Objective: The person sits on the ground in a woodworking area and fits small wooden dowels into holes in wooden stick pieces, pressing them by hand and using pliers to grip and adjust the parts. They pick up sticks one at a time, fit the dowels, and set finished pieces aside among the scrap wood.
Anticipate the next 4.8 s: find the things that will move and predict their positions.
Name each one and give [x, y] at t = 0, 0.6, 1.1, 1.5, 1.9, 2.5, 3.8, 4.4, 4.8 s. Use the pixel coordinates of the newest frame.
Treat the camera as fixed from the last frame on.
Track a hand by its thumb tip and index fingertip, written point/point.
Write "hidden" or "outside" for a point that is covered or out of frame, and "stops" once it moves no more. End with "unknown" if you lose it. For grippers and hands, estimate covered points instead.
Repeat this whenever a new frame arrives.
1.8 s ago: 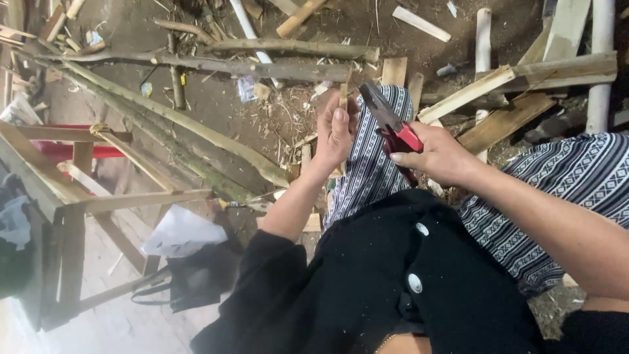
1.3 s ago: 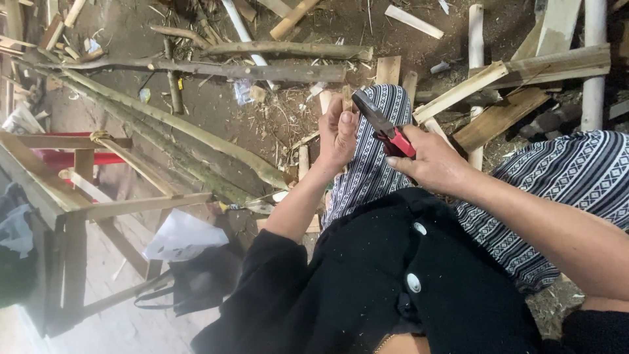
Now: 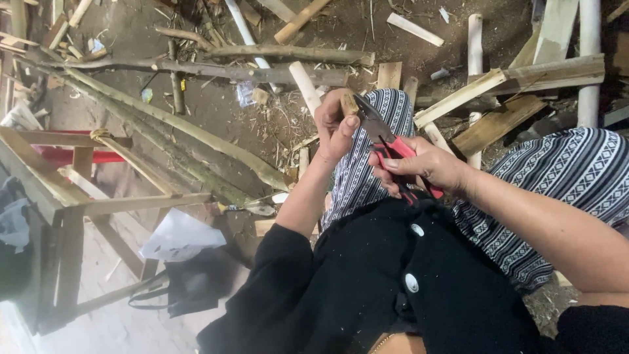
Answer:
red-handled pliers: [386, 144] [383, 151] [391, 120] [380, 118] [384, 135] [390, 128] [381, 119] [383, 122] [398, 106]
wooden slat with one dowel: [346, 110] [341, 118] [351, 103] [344, 107] [347, 103] [358, 95] [343, 96] [342, 99] [308, 100]
left hand: [358, 115]/[356, 110] [335, 109]/[348, 128] [335, 90]/[353, 112] [326, 72]/[348, 93] [331, 86]/[353, 89] [349, 83]/[355, 105] [325, 74]/[340, 102] [331, 76]/[339, 101] [252, 65]/[295, 79]
right hand: [385, 164]/[381, 163] [384, 175]/[377, 173] [389, 143]/[398, 127] [369, 147]/[379, 142] [382, 155]/[383, 159] [381, 160]/[386, 144] [371, 150]/[374, 141] [377, 147]/[379, 134] [384, 130]/[389, 131]

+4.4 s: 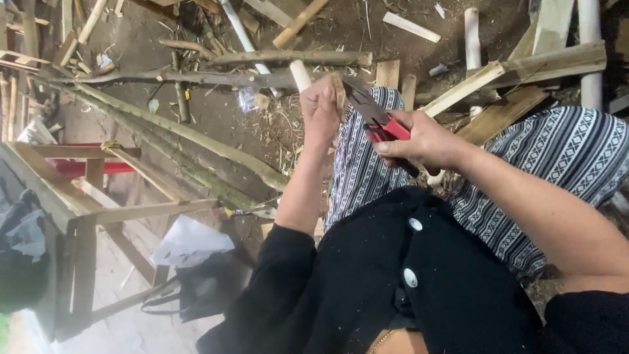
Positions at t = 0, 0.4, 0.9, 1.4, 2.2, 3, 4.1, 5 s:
red-handled pliers: [381, 122] [396, 106] [419, 107] [435, 108] [434, 141] [427, 150] [433, 152] hidden
wooden slat with one dowel: [337, 98] [306, 102] [300, 107] [314, 100] [285, 162] [338, 132] stops
small metal nail: hidden hidden hidden hidden hidden [408, 130] [393, 112] [397, 111]
left hand: [330, 79]/[338, 103] [253, 71]/[294, 83] [284, 91]/[309, 106] [338, 90]/[324, 97] [316, 107]/[318, 94] [408, 127]/[407, 129] [383, 115]/[389, 111] [393, 107]/[394, 103]
right hand: [376, 147]/[378, 134] [383, 130]/[388, 131] [405, 127]/[406, 120] [425, 134]/[434, 124] [440, 160]/[455, 146] [437, 163]/[447, 150] [430, 156]/[443, 151] [395, 116]/[395, 114]

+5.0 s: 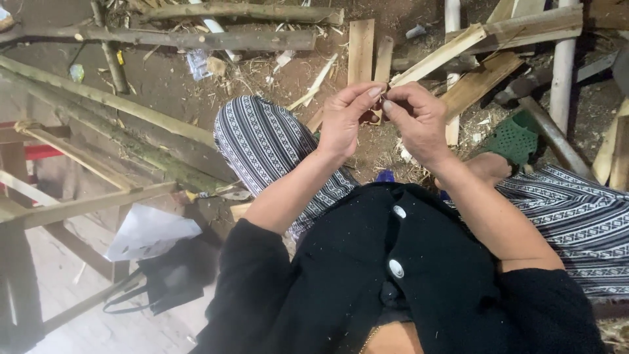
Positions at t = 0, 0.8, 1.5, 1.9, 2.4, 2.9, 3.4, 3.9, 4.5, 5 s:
wooden slat with one dowel: [316, 121] [316, 121] [316, 121] [316, 121] [316, 121] [283, 135] [283, 134] [282, 84] [420, 216] [395, 204]
small metal nail: [382, 95] [391, 99] [394, 108] [437, 86] hidden hidden hidden hidden hidden hidden
left hand: [377, 91]/[379, 84] [382, 98]/[381, 105] [387, 111]/[391, 112] [403, 162]/[407, 157] [330, 121]/[333, 120] [304, 136]/[297, 118] [302, 138]/[296, 135] [314, 76]/[305, 63] [370, 64]/[380, 82] [367, 73]/[388, 85]
right hand: [381, 103]/[381, 100] [398, 101]/[399, 100] [402, 104]/[404, 98] [447, 82]/[456, 80] [434, 75]/[434, 70] [432, 87]/[431, 73] [435, 93]/[427, 75] [431, 80]/[428, 62] [467, 14]/[477, 8] [484, 30]/[487, 27]

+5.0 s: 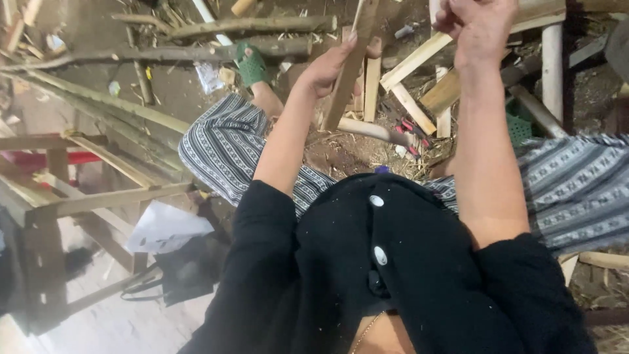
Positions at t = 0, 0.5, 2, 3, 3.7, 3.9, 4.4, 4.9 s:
wooden slat with one dowel: [348, 67] [330, 83] [339, 61] [334, 85] [336, 81] [335, 81] [332, 83] [327, 76]
pale wooden slat frame with dowels: [419, 59] [419, 59] [419, 59] [423, 32] [414, 29] [409, 28] [404, 30] [388, 34]
left hand: [354, 38]/[375, 52] [346, 68]/[348, 74] [349, 67]/[340, 62] [332, 118]/[328, 111] [329, 112]/[329, 102] [328, 112]/[331, 102] [348, 100]/[332, 94] [354, 67]/[353, 59]
right hand: outside [434, 35]/[436, 38] [437, 79]/[435, 77] [397, 83]/[401, 82] [400, 82]/[400, 78] [391, 83]/[391, 83] [386, 90]/[384, 87] [378, 90]/[381, 90]

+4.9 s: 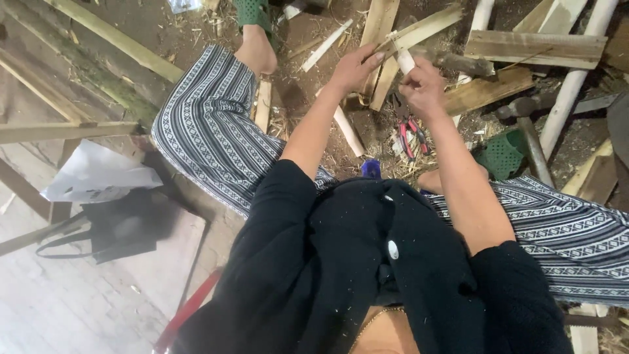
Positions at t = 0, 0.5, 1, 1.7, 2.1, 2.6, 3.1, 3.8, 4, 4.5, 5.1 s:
wooden slat with one dowel: [362, 67] [365, 63] [368, 61] [375, 50] [376, 49] [378, 45] [379, 44] [401, 29] [403, 27] [400, 32] [399, 34]
pale wooden slat frame with dowels: [428, 28] [420, 35] [428, 29] [438, 33] [439, 36] [444, 37] [447, 40] [472, 42] [476, 43] [477, 54] [481, 56]
left hand: [382, 55]/[379, 43] [383, 48]/[386, 38] [399, 34]/[400, 34] [424, 21]/[424, 4] [427, 21]/[429, 1] [434, 22]/[431, 7] [433, 23]/[429, 10] outside outside outside outside
right hand: [401, 89]/[406, 90] [404, 88]/[407, 86] [415, 79]/[416, 78] [431, 72]/[432, 72] [432, 73]/[435, 72] [442, 71]/[443, 70] [447, 71]/[448, 68] [473, 51]/[473, 47] [477, 46]/[477, 45] [489, 39]/[491, 34] [487, 15]/[485, 16]

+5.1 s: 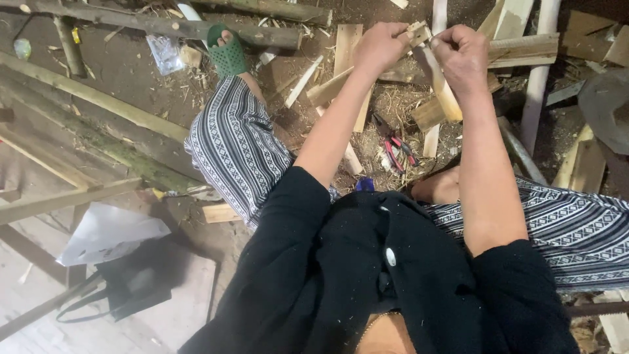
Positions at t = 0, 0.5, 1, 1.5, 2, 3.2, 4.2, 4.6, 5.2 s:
left hand: [411, 32]/[405, 26] [410, 36]/[408, 28] [411, 36]/[408, 27] [410, 35]/[407, 25] [409, 36]/[409, 28] [410, 31]/[416, 34] [414, 27]/[415, 24] [417, 27]/[416, 29] [409, 32]/[419, 22]
right hand: [436, 43]/[434, 43] [440, 38]/[434, 38] [438, 35]/[435, 31] [439, 31]/[435, 31] [439, 30]/[434, 28] [427, 26]/[433, 28] [429, 23]/[427, 23] stops

